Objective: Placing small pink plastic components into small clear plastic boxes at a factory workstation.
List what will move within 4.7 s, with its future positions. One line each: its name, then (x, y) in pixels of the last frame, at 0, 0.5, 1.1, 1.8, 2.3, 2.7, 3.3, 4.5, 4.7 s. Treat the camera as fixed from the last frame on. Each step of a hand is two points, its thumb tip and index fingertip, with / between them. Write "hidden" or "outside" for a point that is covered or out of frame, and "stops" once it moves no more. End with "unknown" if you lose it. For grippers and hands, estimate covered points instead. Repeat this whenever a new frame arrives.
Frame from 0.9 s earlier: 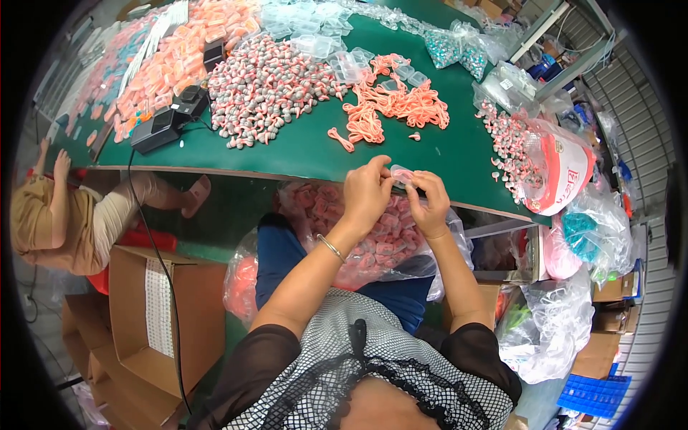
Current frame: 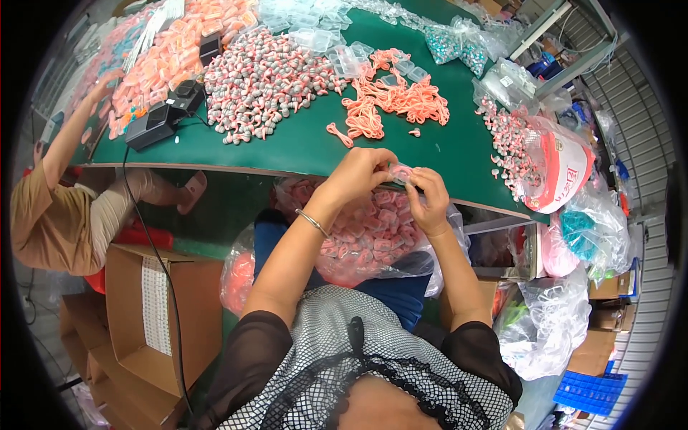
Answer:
clear plastic box filled with pink parts: (400, 173) (400, 173) (400, 173) (395, 180) (381, 227) hidden hidden hidden hidden
clear hinged plastic box: hidden hidden hidden hidden (409, 73) (429, 76) (410, 160) stops
pink and grey earplug: hidden hidden hidden hidden hidden hidden hidden (336, 133) (399, 164)
small pink and grey earplug: hidden hidden hidden hidden hidden hidden hidden (468, 121) (432, 153)
left hand: (388, 175)/(391, 161) (380, 182)/(384, 169) (379, 186)/(387, 170) (387, 181)/(385, 174) (383, 228)/(384, 223) (376, 235)/(377, 229) (306, 103)/(301, 102) (335, 138)/(334, 131) (398, 164)/(393, 159)
right hand: (408, 185)/(412, 177) (407, 187)/(411, 177) (406, 188)/(411, 177) (396, 185)/(399, 174) (406, 84)/(417, 72) (426, 93)/(435, 81) (423, 160)/(428, 165) (468, 118)/(469, 116) (435, 153)/(434, 149)

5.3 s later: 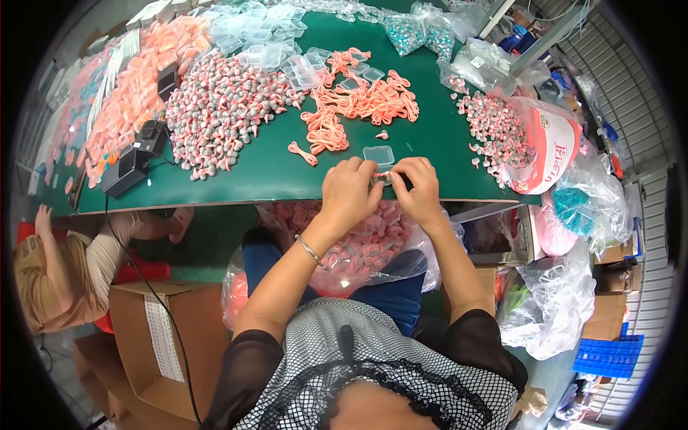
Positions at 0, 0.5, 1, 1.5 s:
coiled pink cord: hidden (400, 101) (385, 159) (381, 172)
right hand: (393, 174)/(396, 171) (399, 112)/(395, 101) (396, 161)/(399, 155) (397, 177)/(393, 167)

